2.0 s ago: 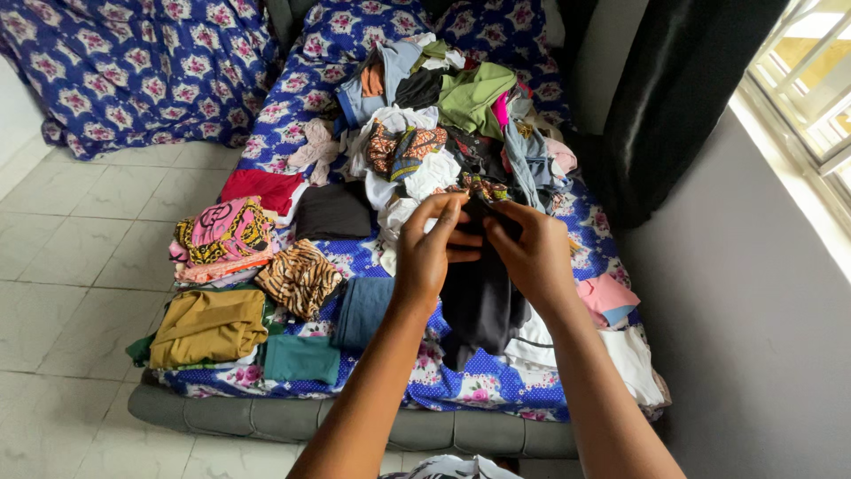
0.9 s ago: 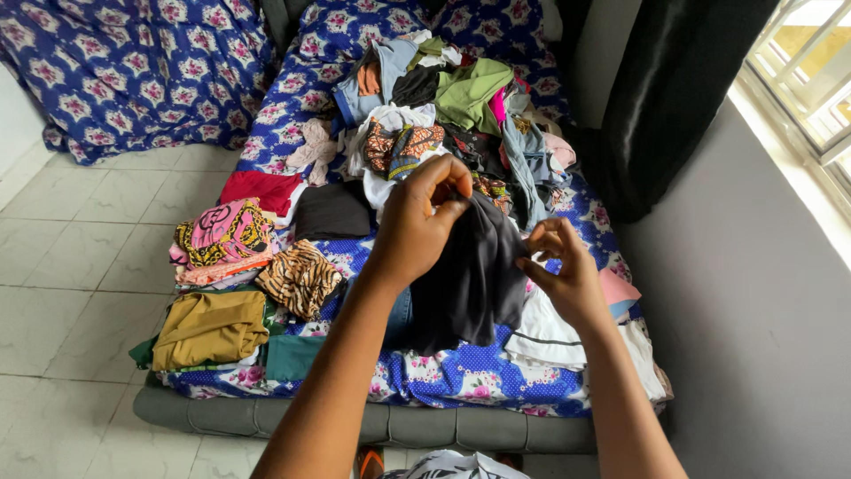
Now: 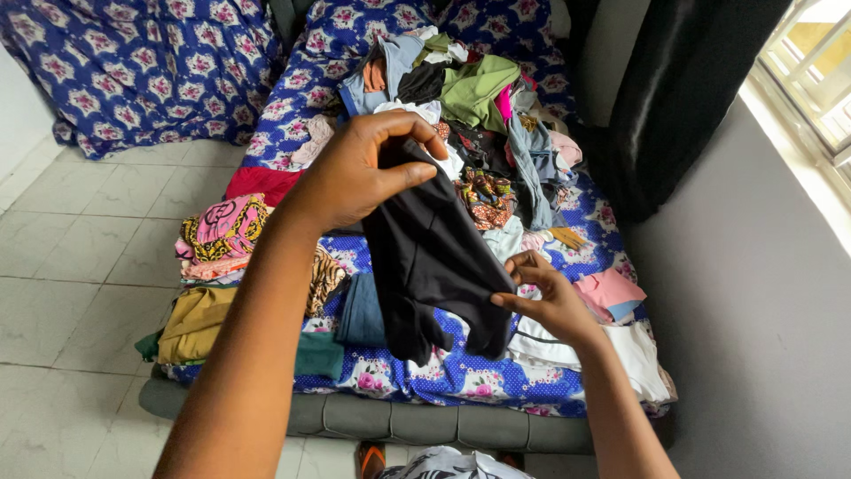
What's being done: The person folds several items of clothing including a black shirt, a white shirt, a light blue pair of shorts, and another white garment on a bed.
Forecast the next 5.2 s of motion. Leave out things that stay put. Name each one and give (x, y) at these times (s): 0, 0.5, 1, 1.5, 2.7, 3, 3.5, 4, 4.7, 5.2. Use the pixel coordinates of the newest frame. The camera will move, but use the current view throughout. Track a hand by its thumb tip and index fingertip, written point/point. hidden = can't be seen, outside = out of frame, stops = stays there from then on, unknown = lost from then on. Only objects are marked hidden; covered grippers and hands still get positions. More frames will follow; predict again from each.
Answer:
black shorts: (428, 253) (416, 246) (415, 227) (429, 237) (490, 307) (487, 300) (463, 296) (504, 264) (523, 284) (546, 268)
left hand: (431, 172)/(439, 159) (429, 154)/(432, 138) (414, 128)/(411, 103) (359, 204)/(374, 165) (458, 272)/(483, 283) (460, 264)/(481, 277) (427, 283)/(437, 246) (434, 270)/(446, 240) (471, 327)/(485, 280) (493, 353)/(512, 295)
right hand: (494, 304)/(502, 294) (449, 327)/(449, 311) (454, 307)/(459, 301) (627, 224)/(621, 208) (533, 269)/(519, 294) (517, 274)/(498, 280) (503, 244)/(491, 251) (548, 208)/(522, 219) (568, 214)/(539, 225) (596, 181)/(563, 189)

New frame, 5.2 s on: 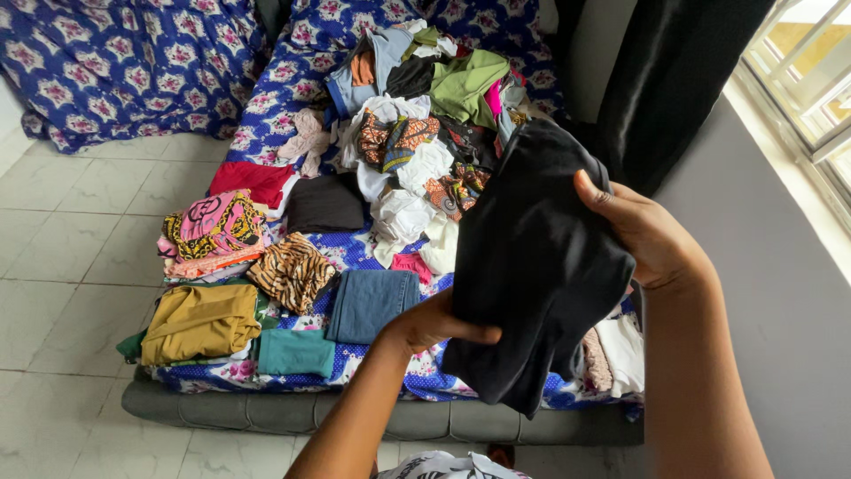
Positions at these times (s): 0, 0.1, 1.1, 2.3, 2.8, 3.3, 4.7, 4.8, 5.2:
black shorts: (539, 263) (547, 268) (510, 294) (511, 337) (517, 329) (506, 299) (379, 285) (364, 284) (323, 275)
left hand: (485, 349)/(503, 290) (497, 308)/(506, 294) (470, 274)/(468, 290) (506, 279)/(515, 287) (460, 226)/(455, 236) (466, 283)/(474, 275) (326, 273)/(349, 264) (317, 268)/(340, 266) (292, 269)/(313, 280)
right hand: (590, 177)/(556, 183) (596, 170)/(571, 188) (567, 256)/(533, 264) (503, 323)/(489, 312) (541, 299)/(513, 291) (516, 288)/(485, 282) (459, 231)/(406, 253) (423, 233)/(381, 263) (341, 255)/(341, 255)

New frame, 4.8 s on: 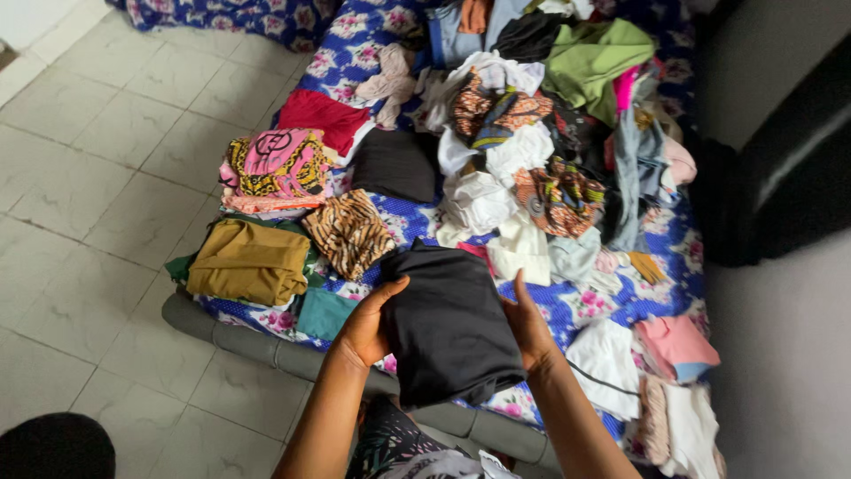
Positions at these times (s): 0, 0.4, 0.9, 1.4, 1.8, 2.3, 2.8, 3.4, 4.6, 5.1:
black shorts: (449, 319) (401, 286) (373, 243) (368, 224) (356, 238) (338, 242) stops
white crop top: (479, 202) (479, 202) (479, 202) (479, 202) (479, 202) (479, 202) (492, 208) (545, 235) (617, 351) (611, 452)
left hand: (400, 283)/(422, 282) (359, 249)/(375, 262) (332, 225)/(334, 221) (359, 221)/(330, 196) (395, 242)/(380, 224) (472, 286)/(461, 281) (499, 244)/(504, 240) (506, 245)/(514, 252) (588, 319)/(602, 296) (584, 430)/(614, 383)
right hand: (529, 274)/(466, 287) (415, 251)/(413, 247) (397, 236)/(398, 232) (407, 238)/(418, 214) (422, 272)/(420, 259) (508, 319)/(503, 311) (570, 293)/(562, 290) (583, 243)/(568, 238) (710, 376)/(702, 352) (625, 410)/(614, 393)

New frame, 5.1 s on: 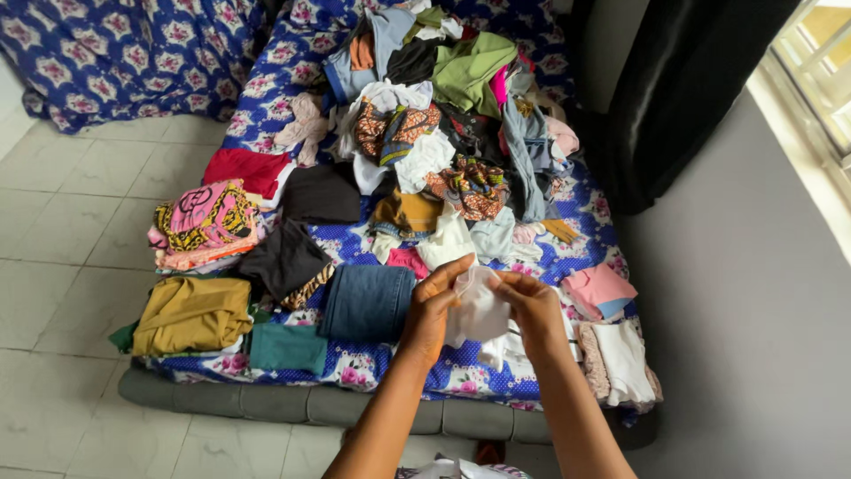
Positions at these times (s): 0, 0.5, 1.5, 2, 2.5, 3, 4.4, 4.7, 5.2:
white crop top: (476, 306) (455, 342) (468, 338) (449, 335) (458, 331) (458, 315) (467, 277) (438, 286) (440, 317)
left hand: (454, 297)/(467, 260) (463, 322)/(467, 331) (418, 313)/(432, 310) (468, 333)/(470, 337) (404, 288)/(421, 281) (465, 265)/(471, 270) (456, 304)/(454, 300) (350, 256)/(369, 249) (286, 264)/(319, 246)
right hand: (492, 285)/(490, 280) (463, 336)/(481, 313) (507, 298)/(505, 308) (495, 317)/(482, 309) (514, 355)/(523, 331) (494, 308)/(483, 302) (470, 241)/(458, 232) (544, 244)/(529, 231) (571, 277)/(555, 261)

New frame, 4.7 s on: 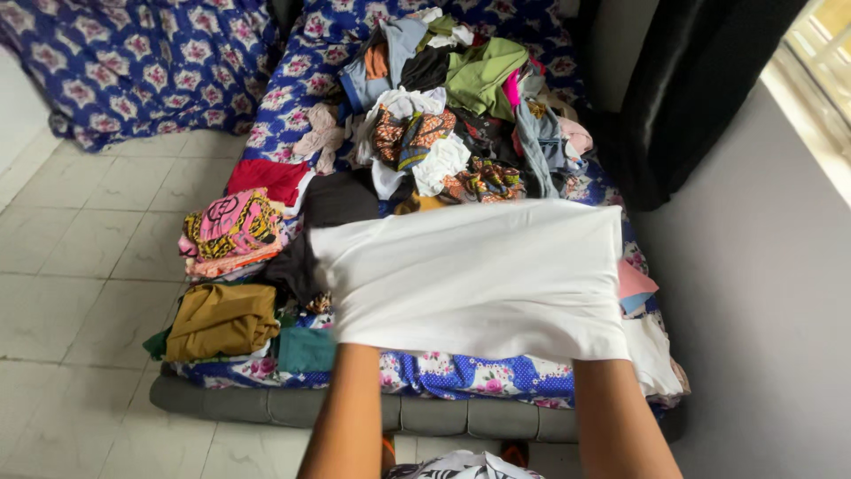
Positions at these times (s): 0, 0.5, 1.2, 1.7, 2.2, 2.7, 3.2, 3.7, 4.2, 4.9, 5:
white crop top: (472, 279) (476, 310) (509, 305) (506, 292) (489, 268) (464, 256) (476, 287) (474, 285) (501, 277) (491, 306) (478, 304)
left hand: (386, 251)/(402, 244) (326, 259)/(355, 242) (439, 249)/(459, 256) (441, 281)/(452, 269) (429, 254)/(427, 232) (386, 207)/(415, 190) (372, 231)/(361, 222) (393, 259)/(422, 249) (321, 261)/(335, 211) (402, 243)/(400, 235) (380, 242)/(385, 231)
right hand: (578, 236)/(563, 223) (607, 269)/(590, 253) (571, 246)/(552, 231) (576, 245)/(554, 230) (560, 228)/(533, 228) (452, 341)/(433, 311) (632, 243)/(591, 227) (555, 256)/(523, 246) (581, 238)/(579, 226) (587, 238)/(568, 235) (588, 238)/(564, 236)

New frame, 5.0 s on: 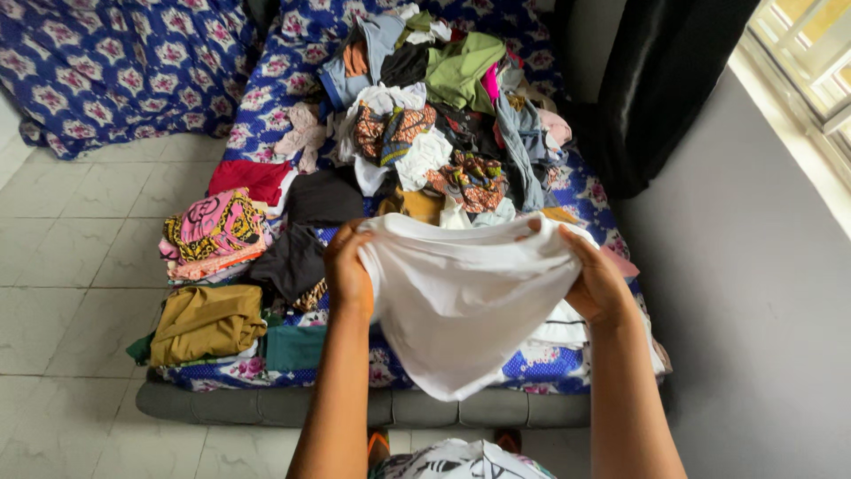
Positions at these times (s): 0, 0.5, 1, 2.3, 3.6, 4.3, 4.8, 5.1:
white crop top: (463, 295) (475, 282) (407, 280) (427, 247) (477, 289) (470, 273) stops
left hand: (364, 237)/(368, 227) (459, 242)/(464, 246) (351, 193)/(357, 189) (444, 262)/(458, 238) (357, 267)/(363, 284) (355, 240)/(372, 233) (371, 244)/(374, 230) (371, 251)/(377, 234)
right hand: (567, 226)/(544, 226) (513, 237)/(496, 227) (636, 224)/(645, 221) (544, 228)/(503, 226) (620, 238)/(608, 238) (590, 228)/(589, 223) (595, 255)/(581, 241) (581, 259)/(579, 242)

